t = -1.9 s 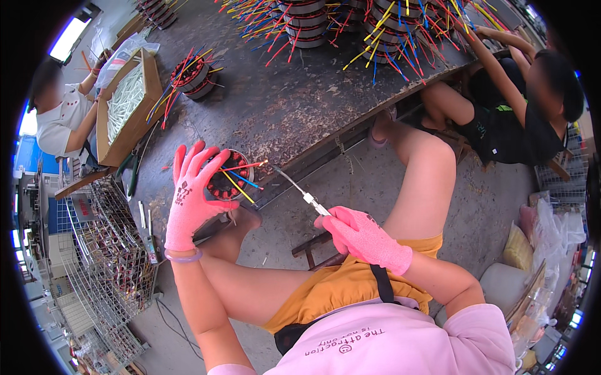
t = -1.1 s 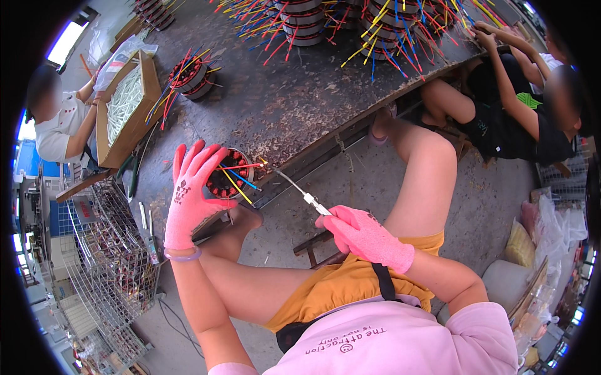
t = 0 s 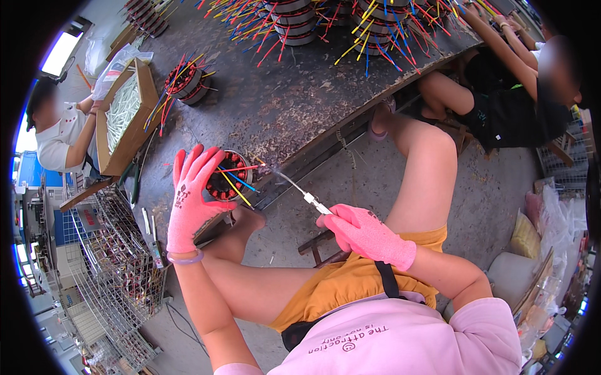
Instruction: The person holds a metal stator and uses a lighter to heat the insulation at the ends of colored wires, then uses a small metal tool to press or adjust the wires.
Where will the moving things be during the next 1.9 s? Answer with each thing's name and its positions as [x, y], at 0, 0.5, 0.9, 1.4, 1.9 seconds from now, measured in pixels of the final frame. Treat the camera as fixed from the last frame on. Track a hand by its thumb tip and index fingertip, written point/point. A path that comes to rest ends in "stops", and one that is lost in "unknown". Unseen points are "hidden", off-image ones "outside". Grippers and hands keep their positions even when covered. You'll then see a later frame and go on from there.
metal stator with colored wires: [226, 176] [227, 177] [227, 178] [167, 125] [175, 76]
thin metal gas torch: [310, 199] [309, 198] [316, 196] [347, 174] [360, 163]
right hand: [326, 219]/[324, 229] [322, 219]/[320, 227] [334, 215]/[328, 224] [365, 195]/[352, 205] [377, 184]/[362, 192]

